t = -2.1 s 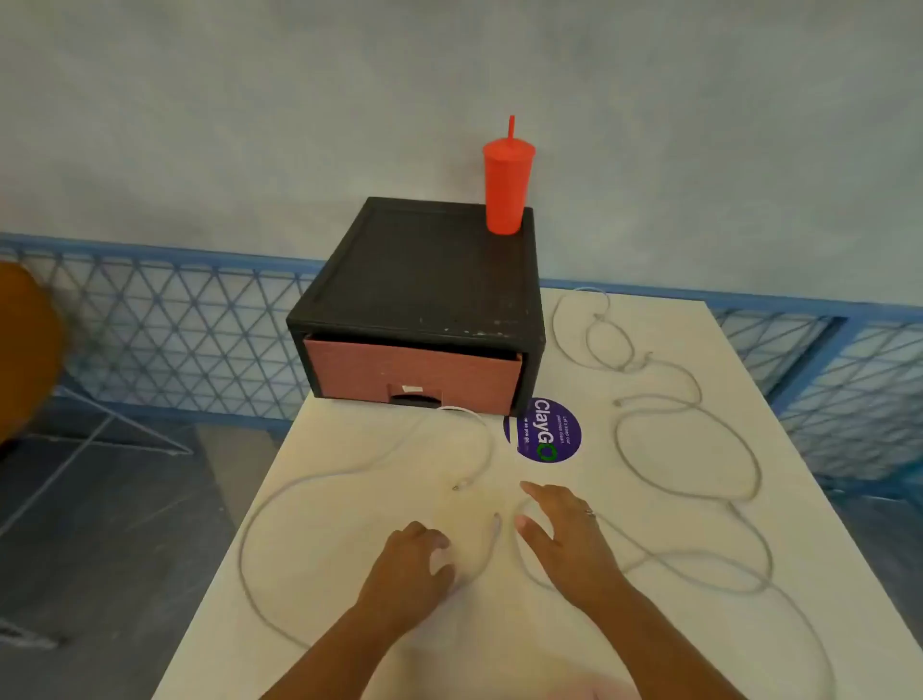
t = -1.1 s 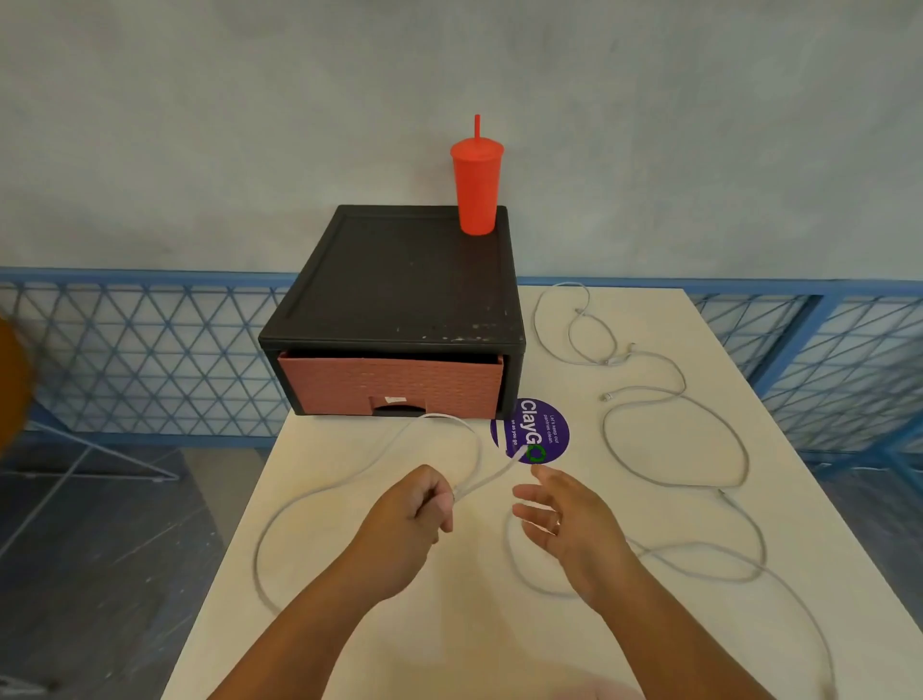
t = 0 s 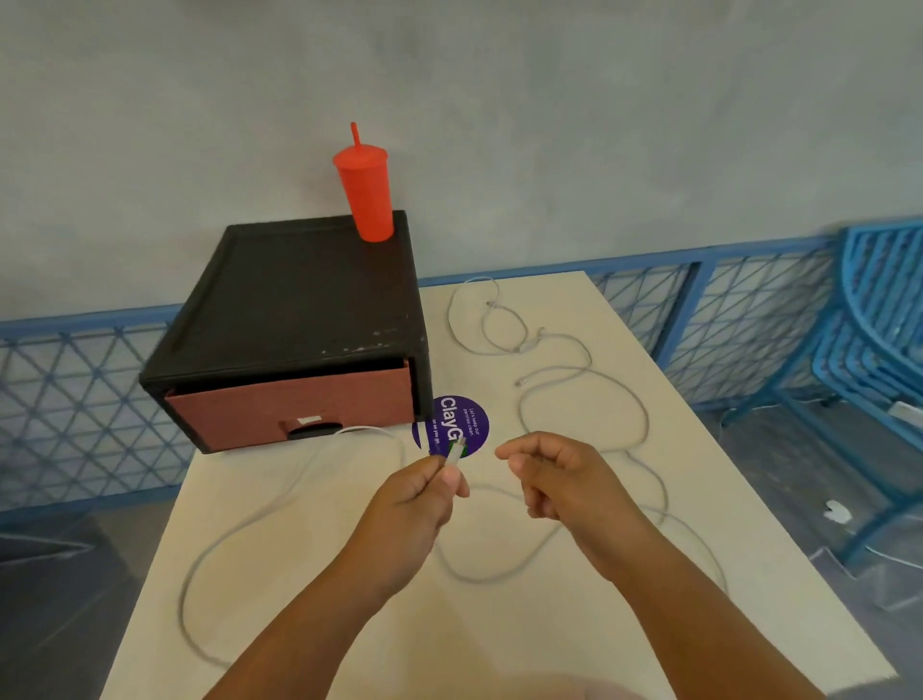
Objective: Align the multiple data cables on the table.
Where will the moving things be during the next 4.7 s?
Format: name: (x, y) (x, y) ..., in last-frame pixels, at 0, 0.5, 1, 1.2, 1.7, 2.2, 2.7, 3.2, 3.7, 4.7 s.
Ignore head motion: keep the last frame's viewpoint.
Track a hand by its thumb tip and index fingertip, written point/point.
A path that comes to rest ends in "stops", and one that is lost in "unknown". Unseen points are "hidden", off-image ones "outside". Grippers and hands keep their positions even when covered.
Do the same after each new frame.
bunch of white data cables: (440, 498) (519, 500) (570, 518) (570, 518) (572, 520) (550, 545) (455, 575) (406, 559) (388, 566) (498, 446)
left hand: (449, 462)/(464, 498) (538, 468)/(553, 500) (590, 495)/(622, 500) (594, 498)/(622, 499) (581, 482)/(604, 504) (572, 467)/(599, 464) (512, 458)/(546, 453) (424, 466)/(450, 499) (409, 455)/(425, 498) (490, 337)/(510, 339)
right hand: (511, 456)/(492, 456) (659, 489)/(641, 480) (726, 592)/(707, 581) (736, 620)/(713, 596) (680, 519)/(687, 532) (569, 465)/(597, 489) (494, 422)/(493, 402) (422, 445)/(416, 411) (403, 447)/(396, 431) (541, 343)/(533, 340)

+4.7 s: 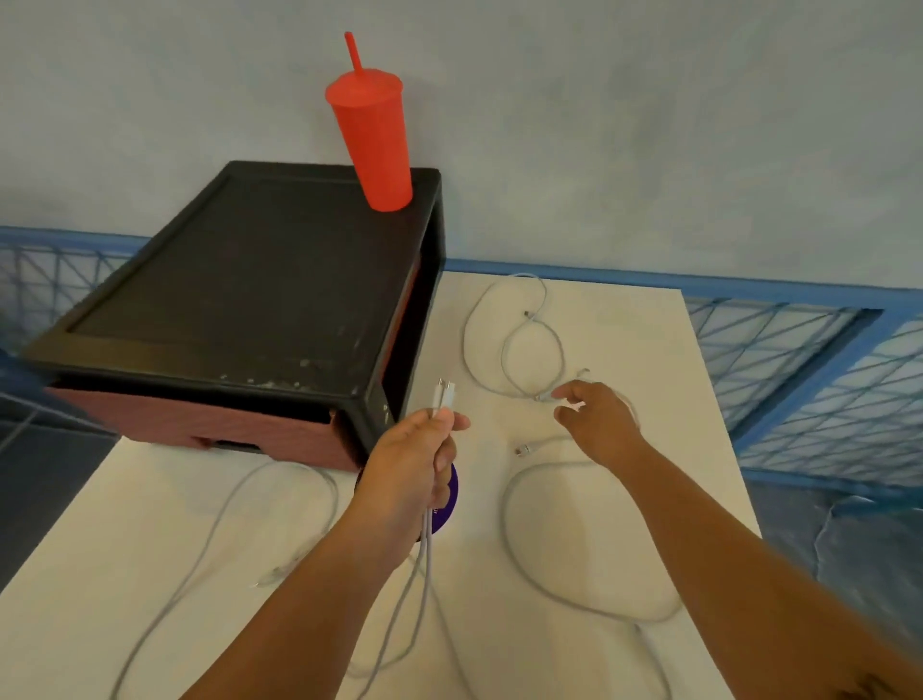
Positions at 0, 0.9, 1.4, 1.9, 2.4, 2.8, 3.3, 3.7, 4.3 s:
bunch of white data cables: (424, 570) (444, 534) (369, 664) outside outside outside outside (441, 543) (479, 432)
left hand: (444, 414)/(469, 431) (447, 396)/(481, 414) (386, 453)/(424, 468) (274, 550)/(313, 593) (130, 688)/outside (186, 684)/outside (365, 543)/(385, 611) (459, 390)/(481, 404) (480, 356)/(502, 354)
right hand: (557, 407)/(549, 396) (542, 375)/(548, 381) (432, 446)/(401, 460) (265, 517)/(254, 507) (200, 573)/(103, 553) (241, 573)/(185, 529) (367, 539)/(353, 471) (590, 397)/(580, 391) (580, 376)/(591, 379)

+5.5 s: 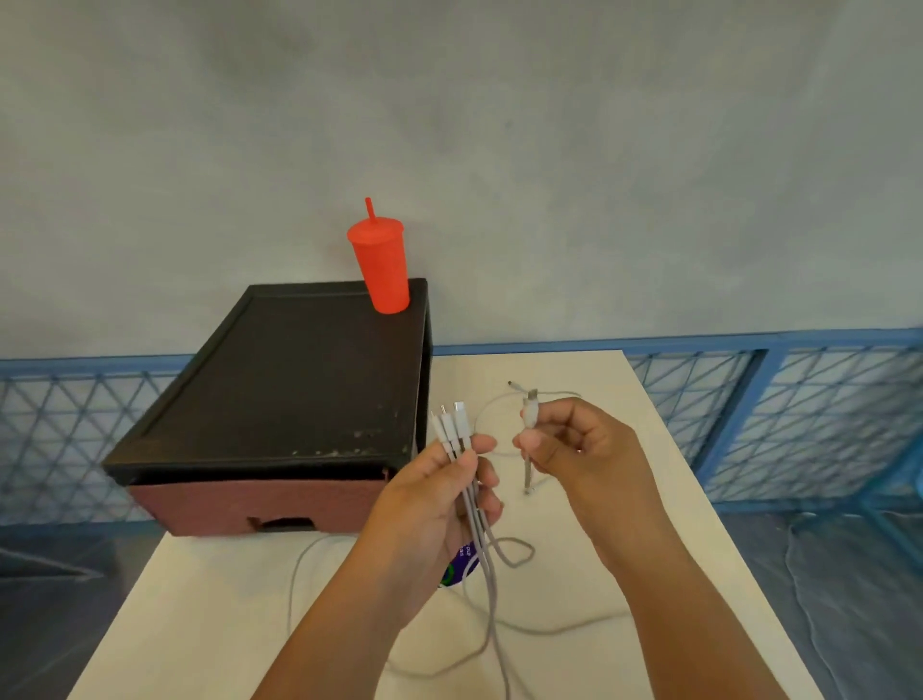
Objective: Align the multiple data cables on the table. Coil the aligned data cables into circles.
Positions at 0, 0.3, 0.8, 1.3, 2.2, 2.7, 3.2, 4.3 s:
bunch of white data cables: (489, 577) (436, 683) outside outside outside outside outside (401, 698)
left hand: (470, 452)/(502, 446) (435, 507)/(474, 488) (307, 585)/(358, 587) (118, 594)/(94, 641) (156, 569)/(126, 617) (188, 659)/(175, 602) outside (179, 691)/(202, 667)
right hand: (513, 432)/(517, 419) (440, 503)/(424, 481) outside/(279, 536) outside (300, 692)/outside outside outside outside

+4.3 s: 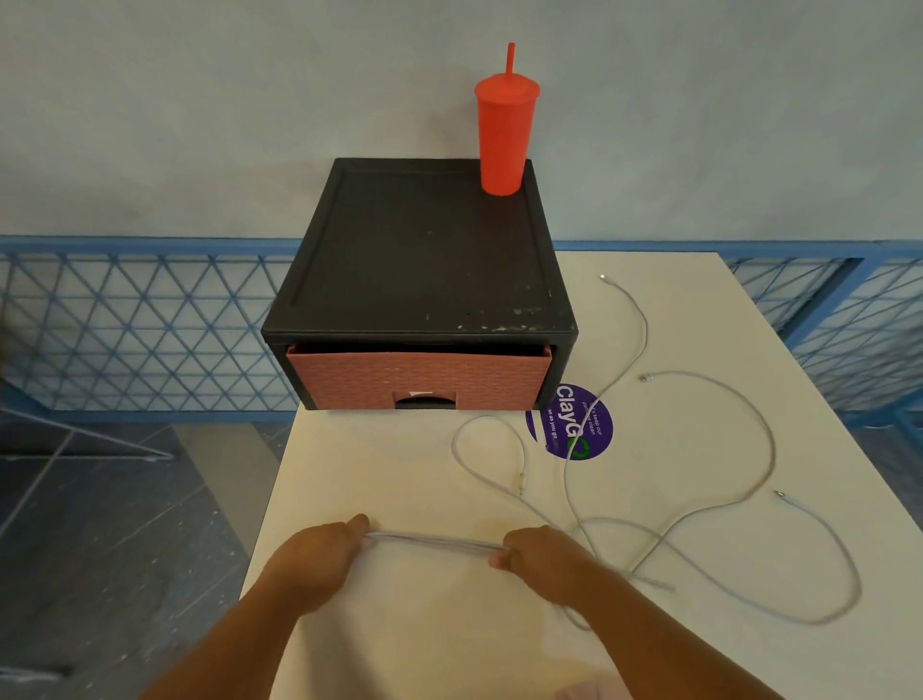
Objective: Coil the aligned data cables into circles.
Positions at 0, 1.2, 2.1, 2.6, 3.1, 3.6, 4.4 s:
bunch of white data cables: (577, 541) (590, 541) (571, 518) (554, 534) (614, 542) (625, 547) (617, 519)
left hand: (364, 533)/(371, 517) (503, 548)/(491, 546) (489, 519)/(479, 513) (481, 544)/(473, 536) (615, 550)/(608, 542) (610, 542)/(592, 530) (589, 508)/(579, 503)
right hand: (489, 553)/(521, 567) (514, 552)/(526, 574) (606, 515)/(639, 534) (606, 553)/(623, 556) (616, 552)/(615, 550) (648, 546)/(663, 549) (702, 524)/(705, 526)

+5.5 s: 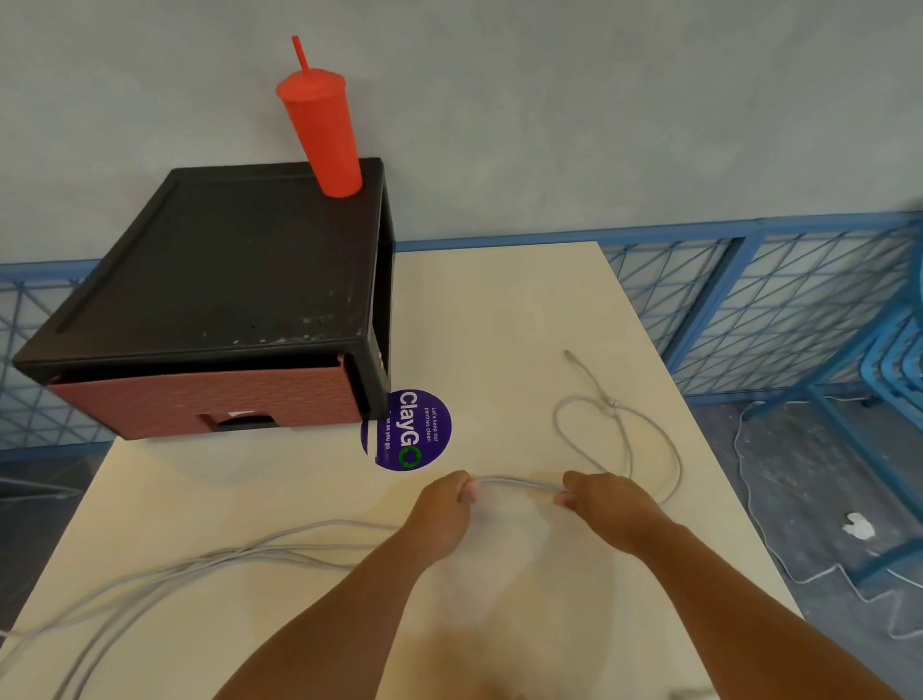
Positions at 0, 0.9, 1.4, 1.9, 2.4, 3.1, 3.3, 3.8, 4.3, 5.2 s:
bunch of white data cables: (454, 498) (440, 458) (429, 431) (422, 477) (466, 475) (432, 478) (430, 484) (415, 498) (392, 510) (377, 512)
left hand: (470, 480)/(473, 499) (425, 458)/(428, 472) (409, 431)/(411, 440) (501, 452)/(497, 424) (488, 496)/(486, 456) (407, 492)/(392, 485) (402, 520)/(392, 499) (361, 534)/(340, 517) (246, 607)/(239, 550) (124, 647)/(125, 578)
right hand: (555, 494)/(575, 500) (596, 492)/(627, 514) (641, 483)/(650, 506) (660, 469)/(657, 495) (680, 492)/(676, 487) (731, 488)/(724, 500) (724, 495)/(719, 493) (713, 486)/(728, 474) (536, 484)/(552, 445) (170, 597)/(167, 538)

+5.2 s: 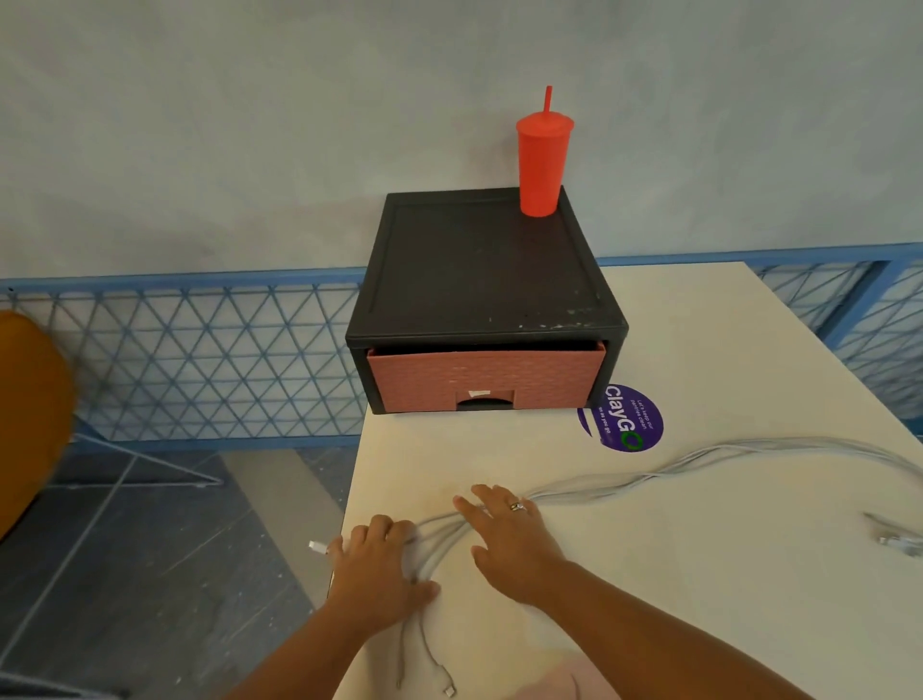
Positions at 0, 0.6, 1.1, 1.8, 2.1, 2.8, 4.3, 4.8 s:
bunch of white data cables: (635, 481) (639, 481) (640, 483) (646, 480) (647, 483) (652, 477) (657, 477) (661, 477)
left hand: (440, 577)/(415, 524) (399, 548)/(414, 525) (365, 555)/(380, 550) (399, 500)/(417, 530) (423, 489)/(458, 483) (434, 544)/(463, 527) (424, 451)/(473, 470) (436, 453)/(469, 463)
right hand: (474, 538)/(458, 490) (460, 553)/(425, 527) (457, 547)/(424, 510) (447, 512)/(450, 517) (448, 484)/(445, 499) (490, 443)/(465, 431) (410, 525)/(386, 478) (413, 521)/(391, 494)

